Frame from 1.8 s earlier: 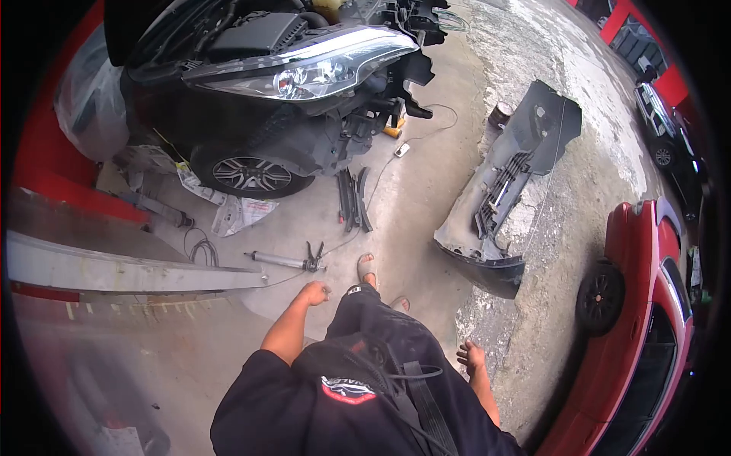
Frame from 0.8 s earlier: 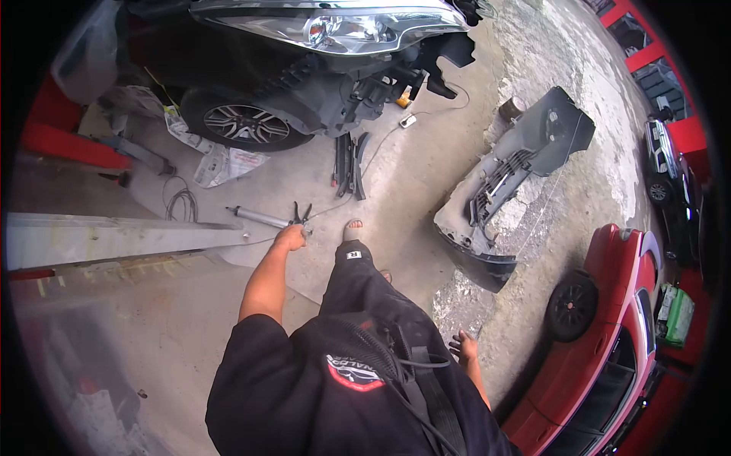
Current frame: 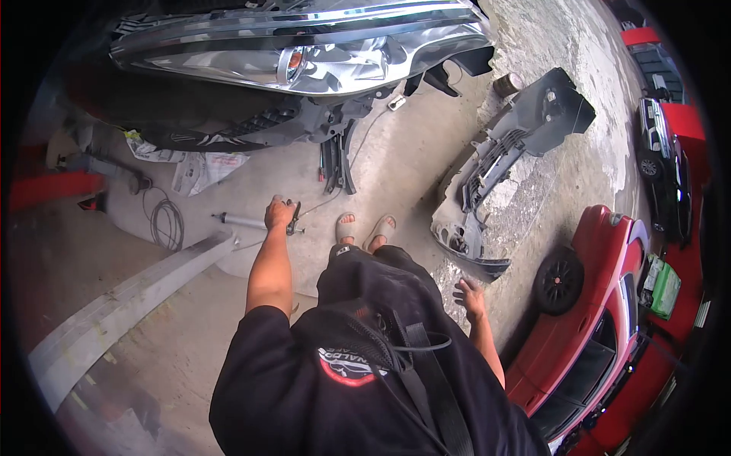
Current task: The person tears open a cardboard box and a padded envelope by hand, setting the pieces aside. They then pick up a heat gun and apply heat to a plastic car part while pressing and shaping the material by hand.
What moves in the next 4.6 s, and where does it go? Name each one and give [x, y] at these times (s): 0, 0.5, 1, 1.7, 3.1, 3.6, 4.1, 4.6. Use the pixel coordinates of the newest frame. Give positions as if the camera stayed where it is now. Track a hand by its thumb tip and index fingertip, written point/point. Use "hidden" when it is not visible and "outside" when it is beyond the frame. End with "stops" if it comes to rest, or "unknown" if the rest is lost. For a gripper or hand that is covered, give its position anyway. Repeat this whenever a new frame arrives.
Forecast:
yellow heat gun: [394, 76] [394, 76] [394, 76] [394, 76] [394, 76] [389, 70] [411, 62] [504, 32]
left hand: [296, 206]/[285, 202] [318, 223]/[307, 218] [451, 145]/[444, 134] [553, 59]/[549, 56] [457, 66]/[447, 65] [408, 70]/[400, 65] [430, 68]/[425, 60] [519, 49]/[523, 42]
right hand: [462, 279]/[460, 277] [472, 223]/[467, 224] [500, 229]/[492, 230] [516, 127]/[510, 131] [510, 81]/[503, 84] [474, 105]/[469, 108] [473, 94]/[469, 96] [544, 51]/[541, 53]

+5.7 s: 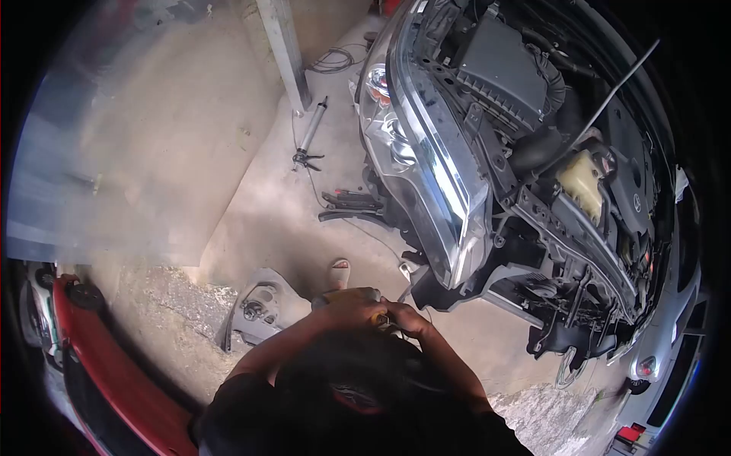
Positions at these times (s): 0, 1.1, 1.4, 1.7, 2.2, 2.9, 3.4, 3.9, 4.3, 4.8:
yellow heat gun: [348, 301] [310, 127] [290, 117] [296, 136] [297, 166] [340, 199] [347, 194] [361, 161] [370, 169] [370, 164]
left hand: [375, 323]/[384, 308] [275, 162]/[293, 158] [263, 131]/[274, 135] [277, 150]/[286, 151] [263, 184]/[268, 185] [325, 197]/[331, 194] [332, 189]/[341, 187] [344, 161]/[353, 158] [356, 173]/[364, 168] [355, 166]/[365, 160]
right hand: [384, 297]/[371, 310] [313, 144]/[302, 147] [280, 123]/[282, 125] [278, 152]/[292, 155] [243, 82]/[256, 74] [367, 218]/[368, 224] [387, 222]/[388, 222] [370, 228]/[372, 227] [369, 220]/[370, 220] [375, 226]/[378, 229]

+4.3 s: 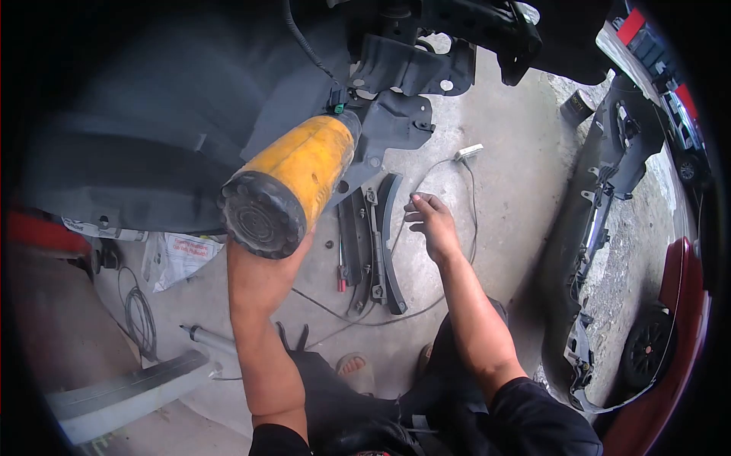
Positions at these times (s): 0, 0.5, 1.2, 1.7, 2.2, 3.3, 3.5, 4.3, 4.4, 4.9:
yellow heat gun: [292, 180] [273, 184] [231, 236] [231, 234] [241, 196] [360, 174] [358, 171] [287, 158] stops
black plastic fender liner: [371, 131] [371, 131] [355, 142] [367, 142] [375, 131] stops
left hand: [310, 225]/[288, 199] [284, 234]/[261, 202] [237, 287]/[224, 250] [235, 283]/[224, 246] [250, 245]/[238, 211] [359, 223]/[347, 194] [360, 221]/[345, 191] [305, 205]/[288, 179] [309, 206]/[292, 178] [312, 198]/[290, 170]
right hand: [416, 196]/[411, 198] [438, 171]/[441, 166] [361, 90]/[352, 83] [367, 87]/[357, 81] [343, 35]/[348, 31] [332, 293]/[329, 287] [326, 295]/[323, 282] [353, 281]/[349, 278] stops

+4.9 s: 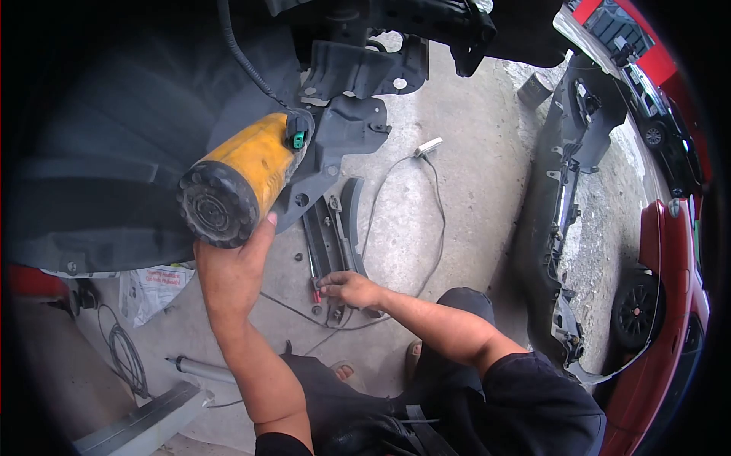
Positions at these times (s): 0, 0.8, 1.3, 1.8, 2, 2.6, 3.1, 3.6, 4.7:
yellow heat gun: [244, 174] [234, 178] [218, 185] [234, 224] [225, 220] [247, 230] [254, 219] [219, 244] [209, 276]
black plastic fender liner: [331, 137] [331, 137] [330, 142] [338, 144] [336, 141] [362, 155] [364, 157] [362, 159] [333, 145]
left hand: [271, 218]/[247, 190] [259, 222]/[237, 194] [245, 232]/[225, 203] [255, 277]/[226, 246] [252, 269]/[222, 239] [271, 285]/[236, 246] [277, 276]/[246, 237] [253, 296]/[219, 263] [230, 333]/[203, 291]
right hand: [323, 290]/[319, 289] [333, 257]/[330, 265] [389, 123]/[381, 135] [397, 125]/[385, 131] [386, 118]/[375, 123] [407, 136]/[395, 142] [403, 151]/[392, 156] [407, 144]/[398, 153] [412, 107]/[408, 117]

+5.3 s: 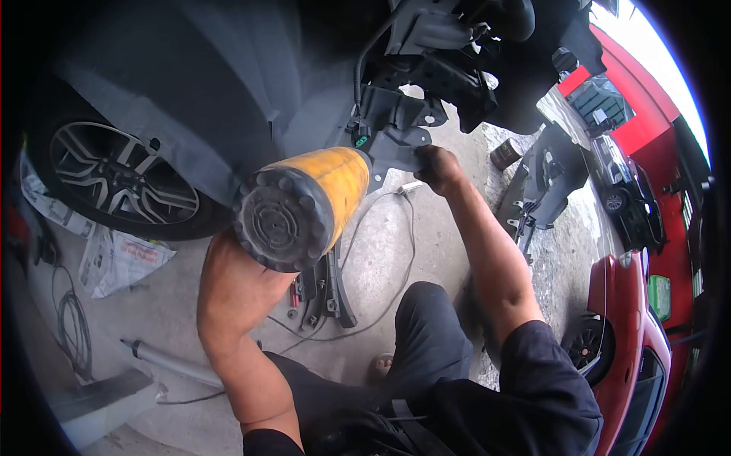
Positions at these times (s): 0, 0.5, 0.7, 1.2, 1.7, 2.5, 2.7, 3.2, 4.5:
yellow heat gun: [306, 203] [317, 189] [312, 192] [320, 196] [320, 194] [341, 207] [336, 208] [331, 216] [271, 191]
black plastic fender liner: [386, 152] [391, 147] [390, 148] [392, 152] [393, 151] [413, 161] [411, 162] [408, 163] [385, 148]
left hand: [304, 257]/[295, 214] [315, 234]/[307, 200] [310, 237]/[298, 197] [318, 245]/[302, 203] [322, 244]/[307, 204] [344, 258]/[327, 215] [342, 261]/[325, 216] [335, 266]/[318, 227] [278, 233]/[257, 203]
right hand: [421, 148]/[413, 153] [428, 135]/[411, 139] [427, 138]/[409, 142] [413, 151]/[404, 155] [415, 150]/[410, 156] [428, 156]/[423, 157] [429, 158]/[424, 159] [427, 159]/[422, 160] [376, 225]/[363, 229]

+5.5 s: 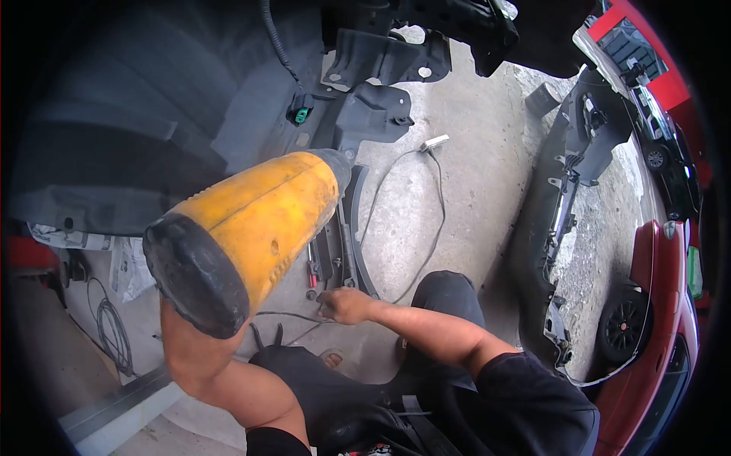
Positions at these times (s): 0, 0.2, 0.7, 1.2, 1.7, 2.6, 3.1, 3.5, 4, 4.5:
yellow heat gun: [251, 231] [258, 228] [344, 170] [374, 178] [367, 179] [301, 181] [269, 192] [270, 189] [278, 186] [300, 166]
left hand: [250, 300]/[219, 250] [256, 281]/[238, 245] [330, 224]/[316, 195] [353, 224]/[332, 176] [350, 227]/[329, 185] [301, 235]/[282, 199] [280, 241]/[258, 202] [277, 236]/[255, 201] [282, 239]/[263, 206] [269, 223]/[256, 209]

